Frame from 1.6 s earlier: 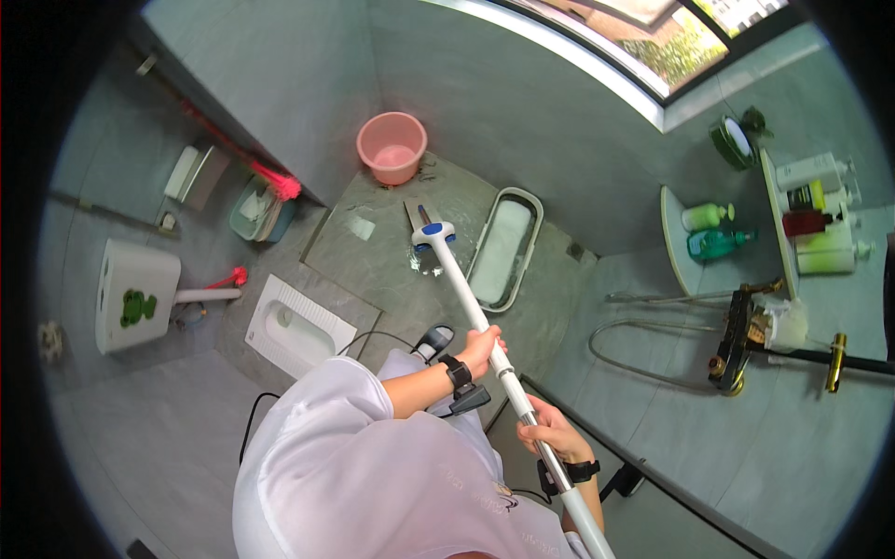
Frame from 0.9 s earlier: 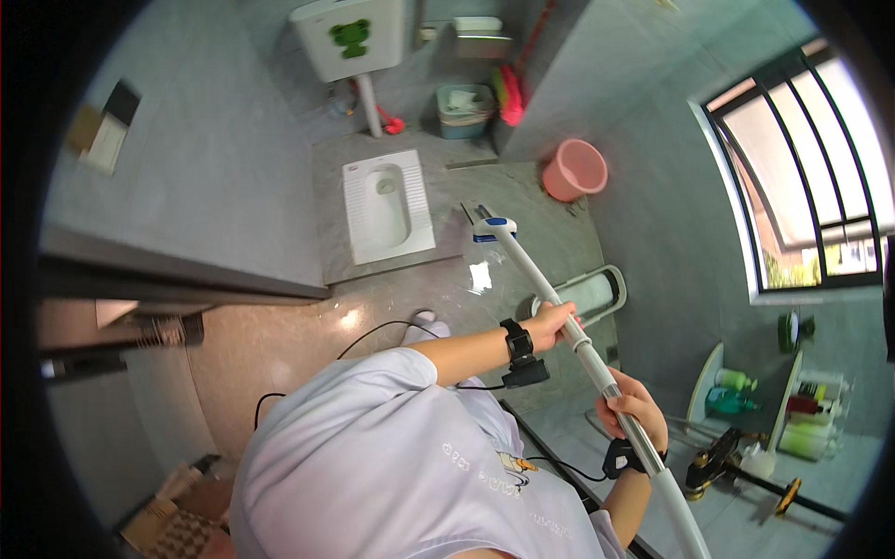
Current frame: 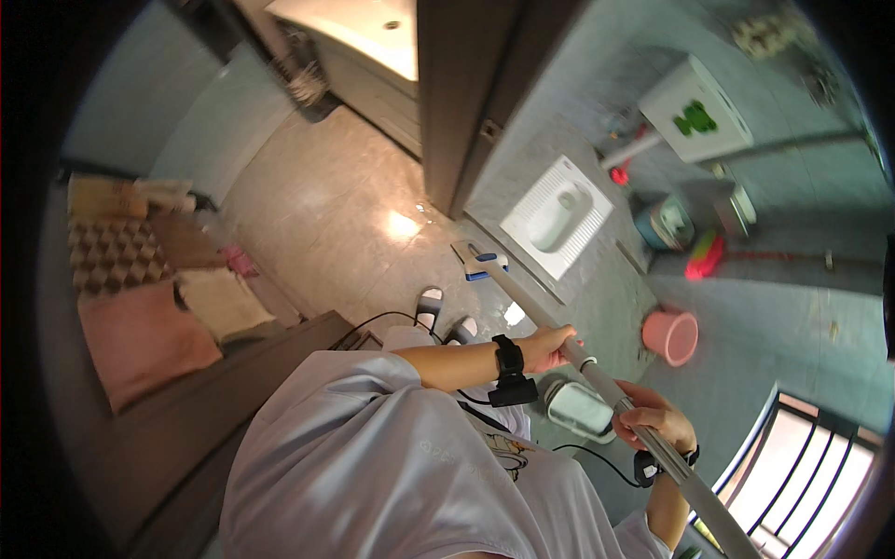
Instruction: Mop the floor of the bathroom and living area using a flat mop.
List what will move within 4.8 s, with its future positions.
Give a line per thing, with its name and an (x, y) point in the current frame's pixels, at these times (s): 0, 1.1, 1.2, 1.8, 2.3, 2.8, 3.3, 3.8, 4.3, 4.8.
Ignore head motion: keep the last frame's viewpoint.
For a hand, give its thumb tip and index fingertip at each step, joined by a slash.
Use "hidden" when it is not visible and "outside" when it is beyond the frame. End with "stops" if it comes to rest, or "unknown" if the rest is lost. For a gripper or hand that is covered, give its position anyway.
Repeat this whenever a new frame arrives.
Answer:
white flat mop: (576, 352) (245, 160) (234, 149) (199, 103) (188, 76) (196, 41) (222, 3) outside outside outside
left hand: (576, 333)/(574, 336) (262, 156)/(264, 158) (250, 149)/(252, 150) (210, 112)/(212, 114) (201, 79)/(204, 80) (207, 45)/(209, 46) (236, 6)/(236, 7) outside outside outside
right hand: (626, 419)/(605, 390) (229, 145)/(235, 155) (219, 128)/(225, 140) (185, 85)/(190, 94) (174, 62)/(178, 70) (186, 28)/(187, 34) outside outside outside outside

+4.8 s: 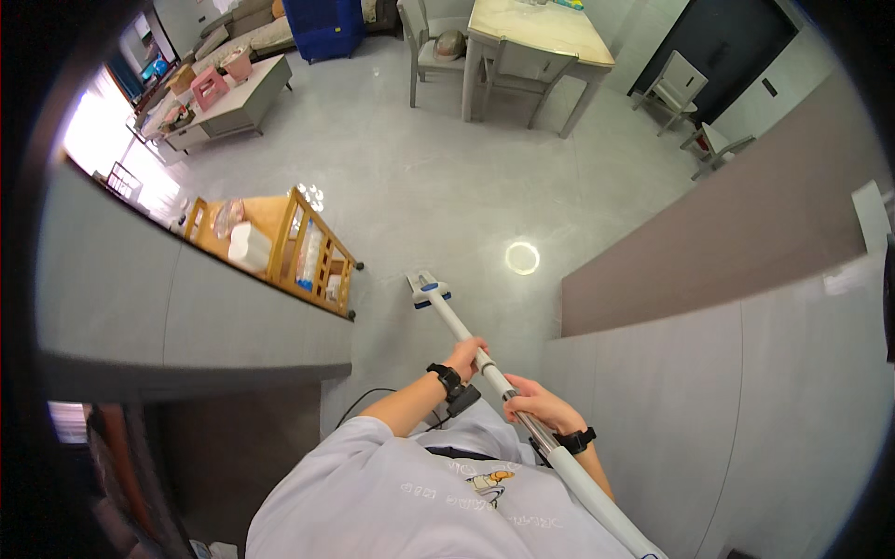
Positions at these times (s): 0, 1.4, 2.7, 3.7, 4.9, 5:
white flat mop: (484, 362) (571, 150) (577, 116) (532, 209) (549, 153) (546, 157)
left hand: (484, 340)/(483, 341) (562, 163)/(560, 166) (579, 140)/(570, 143) (527, 239)/(519, 233) (544, 173)/(539, 172) (541, 177)/(535, 176)
right hand: (508, 405)/(494, 383) (599, 136)/(588, 142) (599, 101)/(585, 106) (531, 252)/(518, 263) (558, 155)/(550, 159) (555, 161)/(548, 165)

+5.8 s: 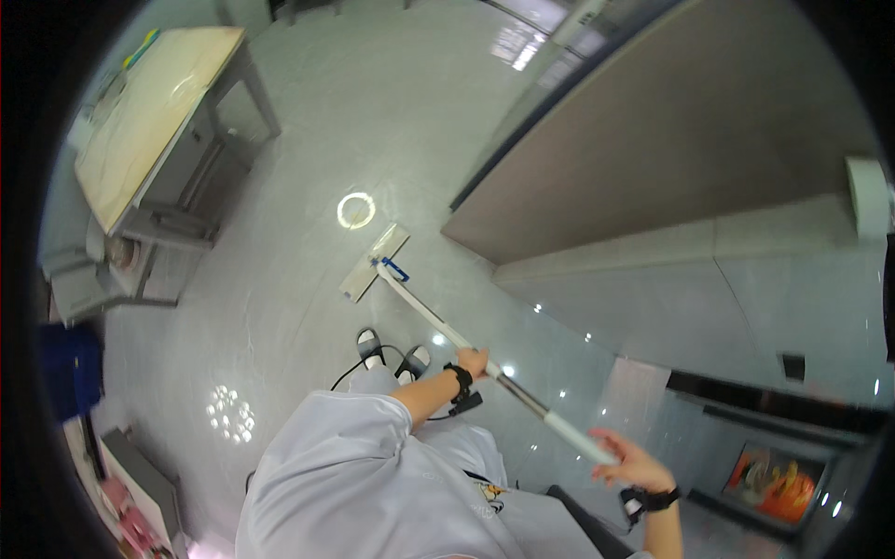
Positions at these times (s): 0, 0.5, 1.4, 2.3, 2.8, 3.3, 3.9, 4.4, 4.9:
white flat mop: (471, 358) (510, 258) (482, 243) hidden hidden hidden hidden (173, 239) (173, 239)
left hand: (488, 349)/(480, 353) (433, 284)/(434, 281) (266, 437)/(270, 434) (228, 471)/(232, 468) (172, 476)/(176, 473) (116, 452)/(121, 451) (70, 397)/(75, 397) unknown
right hand: (597, 468)/(595, 438) (699, 230)/(700, 235) (603, 214)/(624, 202) (161, 309)/(162, 305) (114, 317)/(117, 316) (89, 355)/(91, 350) (63, 302)/(65, 298) (55, 264)/(58, 264) (73, 279)/(77, 283)

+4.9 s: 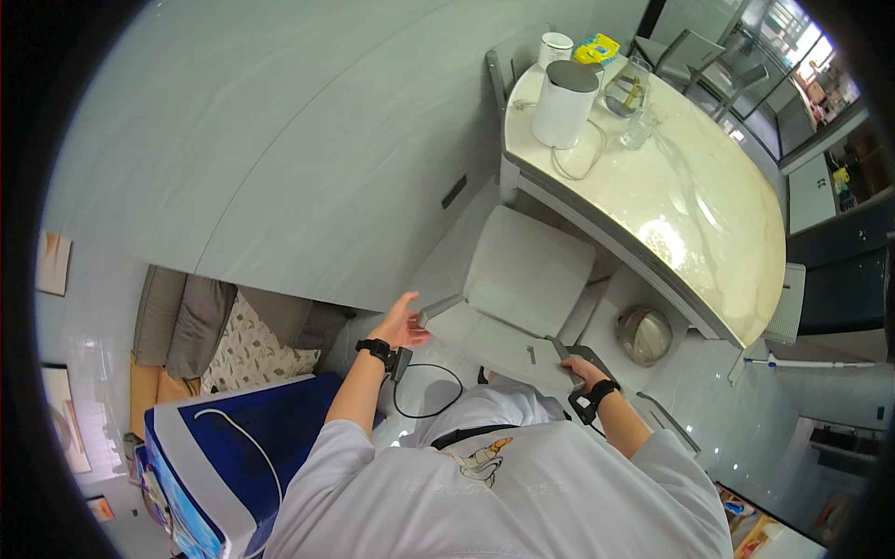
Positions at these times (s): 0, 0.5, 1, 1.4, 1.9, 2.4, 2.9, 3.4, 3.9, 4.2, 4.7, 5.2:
gray dining chair: (510, 300) (515, 304) (484, 347) (481, 371) (453, 447) (454, 475) (462, 496) (458, 519) (438, 523) (440, 521) (418, 519) (418, 519)
left hand: (420, 299)/(430, 314) (436, 313)/(431, 318) (396, 371)/(394, 378) (401, 425)/(406, 429) (408, 526)/(417, 526) outside outside outside outside outside outside (571, 509)/(570, 500)
right hand: (563, 362)/(560, 368) (562, 366)/(559, 372) (524, 422)/(522, 428) (536, 440)/(536, 443) (525, 492)/(533, 487) (520, 511)/(527, 502) (532, 524)/(539, 513) (517, 551)/(522, 546) (488, 555)/(487, 554) (484, 557)/(487, 555) (588, 496)/(585, 492) (703, 455)/(691, 451)

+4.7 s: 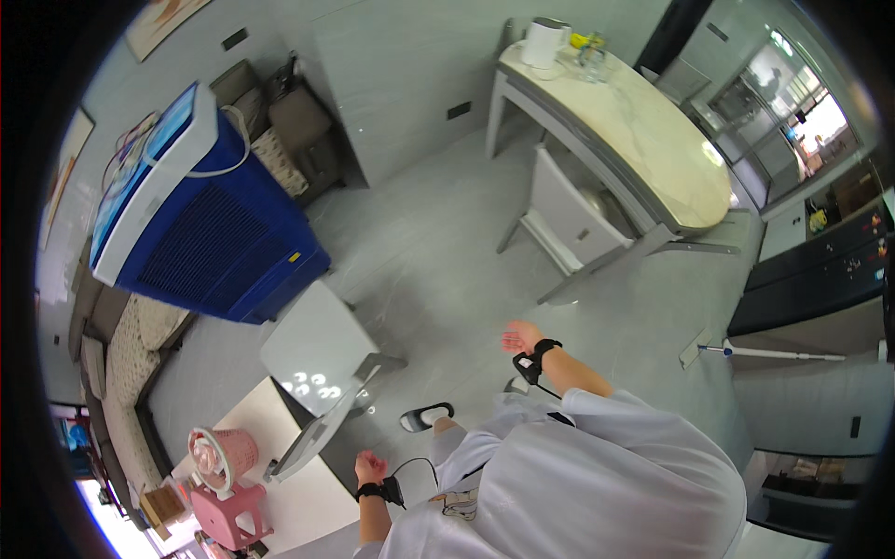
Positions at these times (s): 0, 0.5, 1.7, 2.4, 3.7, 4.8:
gray dining chair: (573, 221) (573, 221) (567, 229) (542, 309) (542, 332) (543, 327)
silver helmet: (598, 205) (598, 205) (598, 205) (598, 205) (520, 304) (523, 315)
left hand: (362, 446)/(368, 450) (487, 271)/(488, 279) (534, 180)/(531, 184) (516, 352)/(502, 346) (533, 400)/(513, 410) (538, 411)/(520, 418)
right hand: (511, 320)/(508, 325) (647, 304)/(633, 310) (614, 270)/(612, 276) (628, 336)/(627, 337) (551, 270)/(553, 275) (533, 286)/(541, 303)

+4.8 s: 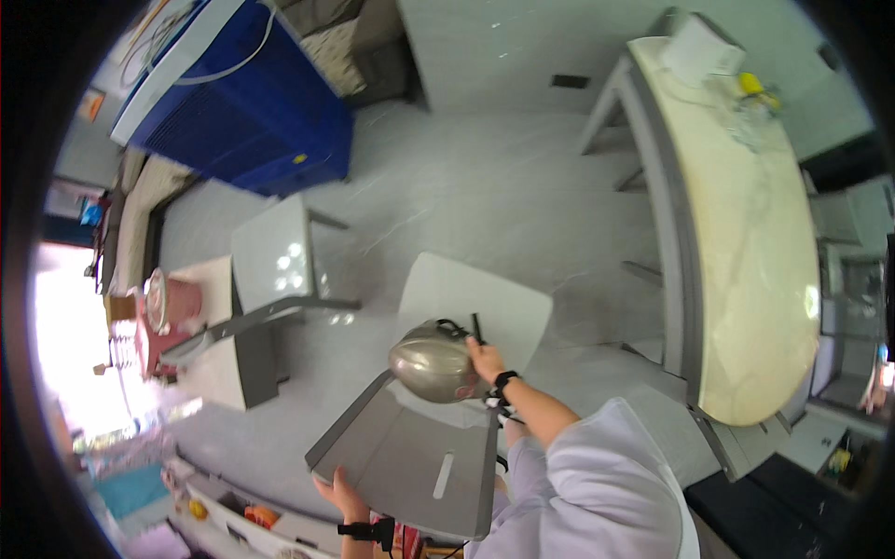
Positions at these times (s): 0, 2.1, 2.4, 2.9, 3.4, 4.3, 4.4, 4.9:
gray dining chair: (441, 391) (439, 394) (439, 394) (427, 392) (405, 400) (307, 460) (295, 457) (268, 441)
silver helmet: (435, 362) (738, 200) stops
left hand: (339, 471)/(323, 462) (342, 494)/(368, 478) (308, 483)/(332, 465) (330, 427)/(339, 436) (332, 421)/(332, 428) (257, 500)/(264, 505) (249, 499)/(256, 505) (218, 491)/(232, 486)
right hand: (470, 340)/(474, 359) (575, 385)/(574, 374) (474, 466)/(495, 446) (496, 462)/(499, 464) unknown

